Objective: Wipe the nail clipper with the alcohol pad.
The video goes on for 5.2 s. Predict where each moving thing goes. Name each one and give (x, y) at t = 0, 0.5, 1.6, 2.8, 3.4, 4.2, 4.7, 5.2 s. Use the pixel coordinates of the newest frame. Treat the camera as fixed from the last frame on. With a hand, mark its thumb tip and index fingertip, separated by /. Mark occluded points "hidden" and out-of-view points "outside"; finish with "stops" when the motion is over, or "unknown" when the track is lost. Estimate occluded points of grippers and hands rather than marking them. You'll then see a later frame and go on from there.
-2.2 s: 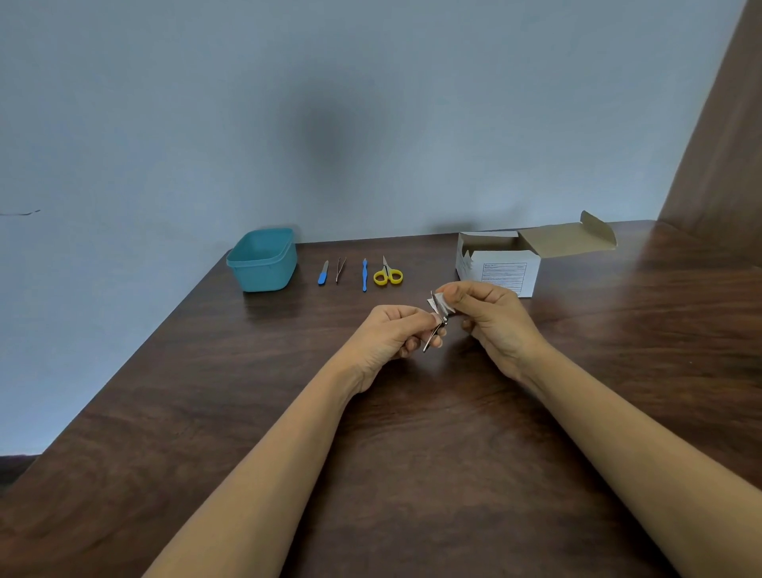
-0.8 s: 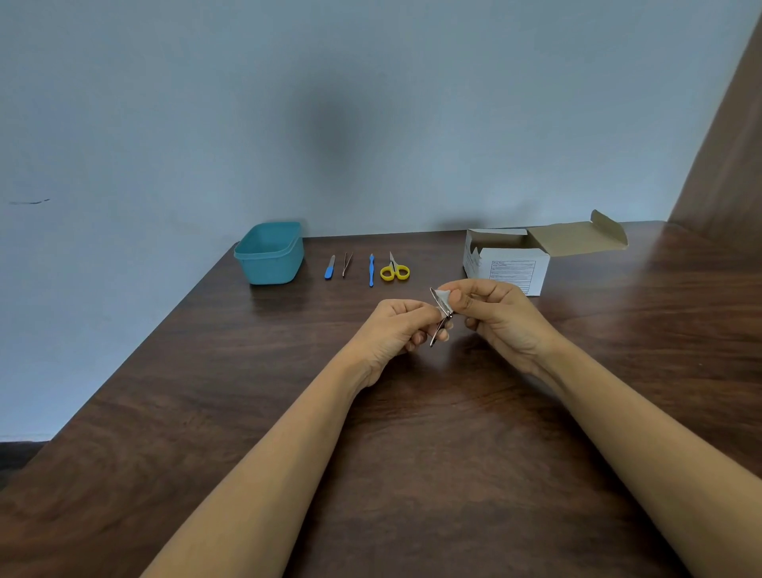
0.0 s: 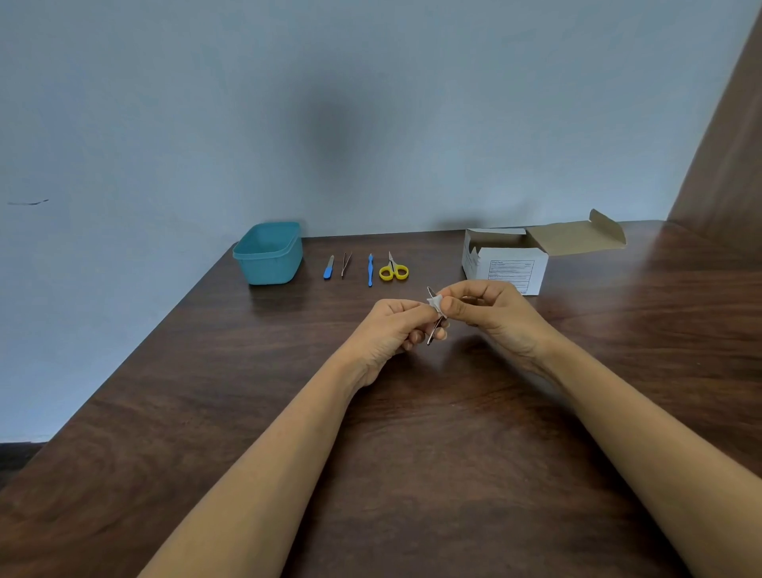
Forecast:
metal nail clipper: (436, 323) (441, 322) (427, 306) (432, 315) (425, 308) (408, 292) (382, 281) (369, 277)
small white alcohol pad: (436, 303) (439, 300) (443, 289) (443, 305) (441, 299) (413, 300) (427, 303) (420, 315)
left hand: (439, 308)/(449, 324) (445, 308)/(453, 325) (428, 290)/(441, 303) (428, 302)/(437, 309) (420, 290)/(428, 304) (402, 283)/(416, 287) (376, 272)/(392, 275) (363, 272)/(382, 273)
right hand: (442, 306)/(434, 303) (438, 294)/(436, 319) (451, 274)/(442, 281) (441, 302)/(454, 297) (449, 296)/(469, 298) (422, 289)/(437, 317) (432, 300)/(445, 306) (422, 309)/(436, 312)

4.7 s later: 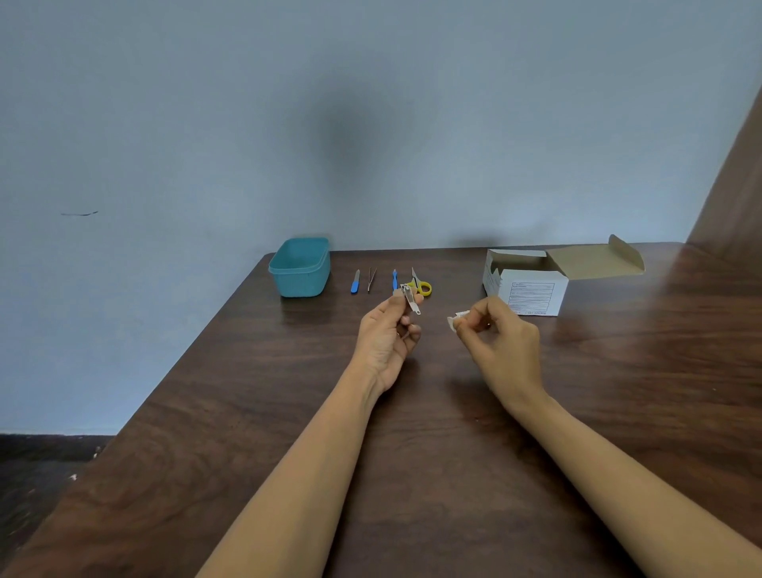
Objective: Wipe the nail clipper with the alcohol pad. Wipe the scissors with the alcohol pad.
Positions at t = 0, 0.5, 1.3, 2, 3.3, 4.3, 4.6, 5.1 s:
metal nail clipper: (411, 300) (399, 297) (355, 281) (303, 235) hidden hidden hidden hidden
small white alcohol pad: (454, 323) (446, 333) (398, 324) (380, 296) (390, 285) (436, 265) (445, 266) (447, 261)
yellow-handled scissors: (418, 284) (418, 284) (418, 284) (418, 284) (418, 284) hidden hidden (430, 269)
left hand: (406, 292)/(420, 295) (393, 292)/(412, 293) (351, 277)/(364, 276) (299, 227)/(312, 230) (308, 257)/(302, 252) (429, 278)/(424, 277) (422, 278)/(425, 281) (412, 268)/(415, 263)
right hand: (458, 320)/(471, 327) (448, 329)/(461, 332) (401, 322)/(412, 325) (384, 292)/(392, 294) (396, 284)/(395, 280) (438, 274)/(446, 266) (449, 272)/(452, 268) (447, 268)/(452, 264)

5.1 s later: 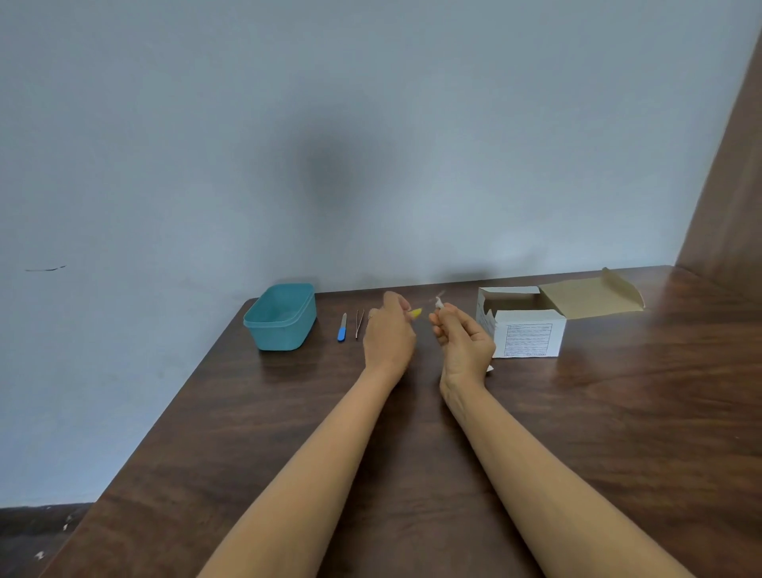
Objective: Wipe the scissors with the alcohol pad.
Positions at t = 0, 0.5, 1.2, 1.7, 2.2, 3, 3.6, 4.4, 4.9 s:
small white alcohol pad: (438, 305) (443, 324) (431, 391) (449, 379) (449, 375) (459, 368) (440, 370) (461, 367) (463, 370)
yellow-handled scissors: (420, 310) (394, 324) (409, 364) (410, 372) (411, 351) (414, 356) (428, 360) (455, 367) (456, 370)
left hand: (402, 313)/(404, 307) (373, 342)/(373, 338) (392, 393)/(395, 391) (342, 370)/(341, 368) (348, 366)/(366, 365) (416, 390)/(427, 404) (427, 394)/(437, 400) (443, 401)/(450, 406) (444, 402)/(451, 407)
right hand: (438, 313)/(443, 308) (437, 334)/(445, 329) (431, 388)/(435, 392) (447, 373)/(455, 388) (444, 371)/(450, 379) (464, 371)/(467, 371) (448, 372)/(438, 371) (456, 360)/(454, 368) (462, 356)/(460, 371)

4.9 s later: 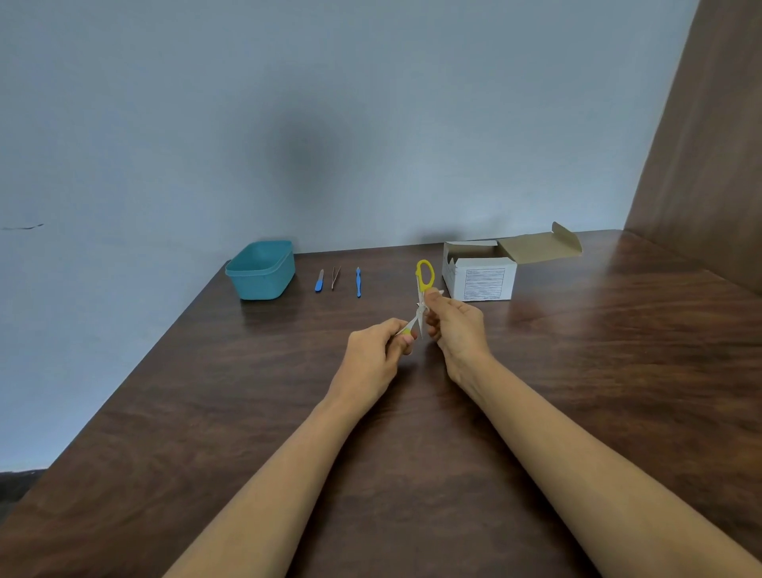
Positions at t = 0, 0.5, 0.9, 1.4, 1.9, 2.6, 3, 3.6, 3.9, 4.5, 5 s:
small white alcohol pad: (424, 303) (422, 308) (422, 298) (428, 295) (432, 290) (412, 307) stops
yellow-handled scissors: (420, 307) (417, 306) (417, 306) (419, 306) (407, 300) (404, 296) (410, 301) stops
left hand: (406, 328)/(413, 334) (404, 329)/(413, 330) (407, 330)/(414, 332) (407, 330)/(417, 332) (399, 320)/(409, 323) (398, 317)/(406, 317) (402, 323)/(409, 325) (399, 323)/(404, 336) stops
right hand: (424, 291)/(421, 303) (421, 303)/(418, 301) (418, 292)/(418, 299) (421, 288)/(424, 296) (432, 288)/(432, 291) (408, 302)/(406, 307) (405, 309)/(402, 311) (405, 311)/(403, 316) (408, 297)/(402, 316) (410, 299)/(403, 311) (409, 307)/(406, 311)

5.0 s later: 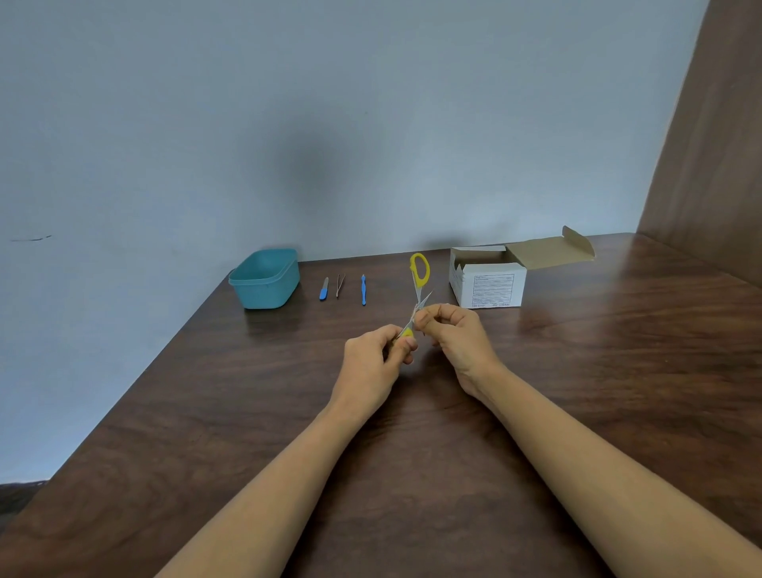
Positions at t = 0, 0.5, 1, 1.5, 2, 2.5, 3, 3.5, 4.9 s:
small white alcohol pad: (416, 316) (413, 315) (406, 321) (400, 339) (446, 291) (449, 290) (455, 285) (448, 291) (399, 347)
yellow-handled scissors: (419, 304) (416, 304) (413, 304) (384, 294) (420, 306) (419, 311) (418, 311) (422, 314) (391, 335)
left hand: (410, 333)/(416, 342) (403, 329)/(411, 339) (397, 322)/(406, 335) (377, 313)/(391, 326) (393, 314)/(413, 324) (388, 316)/(401, 331) (385, 317)/(400, 331) (391, 319)/(401, 329) (380, 316)/(380, 314)
right hand: (415, 315)/(412, 319) (410, 316)/(408, 323) (406, 317)/(403, 328) (397, 331)/(397, 337) (443, 295)/(443, 291) (446, 291)/(447, 288) (453, 288)/(451, 286) (447, 286)/(446, 291) (391, 335)/(397, 350)

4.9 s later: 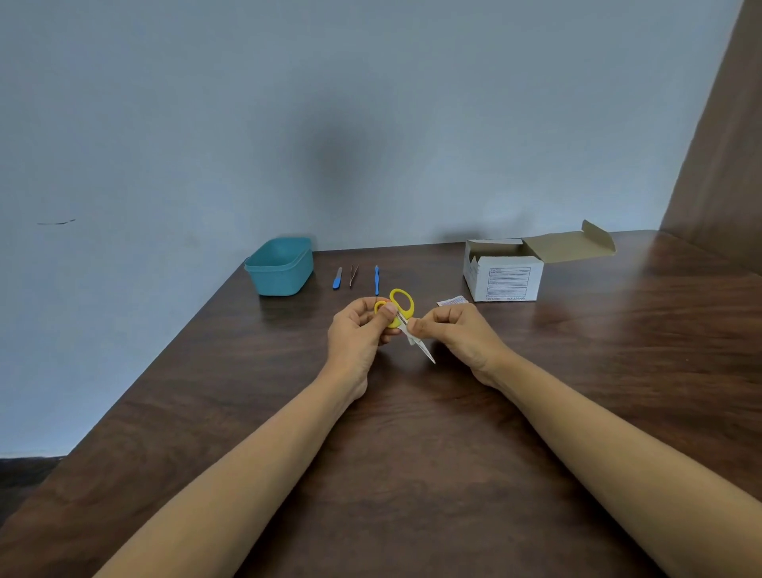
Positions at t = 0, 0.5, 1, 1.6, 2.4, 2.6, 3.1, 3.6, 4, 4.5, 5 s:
small white alcohol pad: (412, 336) (412, 338) (412, 331) (416, 342) (420, 340) (416, 331) (418, 328) (420, 319) (427, 314) (458, 287) (443, 319)
yellow-handled scissors: (404, 324) (395, 315) (408, 325) (406, 324) (409, 322) (413, 327) (413, 322) (421, 326) (425, 328) (414, 309) (389, 317)
left hand: (394, 304)/(394, 302) (380, 297)/(381, 297) (397, 306)/(397, 304) (394, 305)/(394, 304) (395, 306)/(396, 307) (402, 309)/(401, 312) (401, 306)/(402, 311) (409, 311)/(411, 315) (413, 311)/(413, 316) (378, 293)/(380, 300) (360, 282)/(360, 280)
right hand: (404, 324)/(409, 339) (409, 330)/(408, 342) (412, 327)/(410, 331) (412, 334)/(412, 341) (416, 333)/(415, 341) (414, 326)/(414, 331) (418, 323)/(414, 327) (422, 312)/(420, 320) (426, 306)/(419, 314) (458, 277)/(449, 293) (434, 313)/(437, 329)

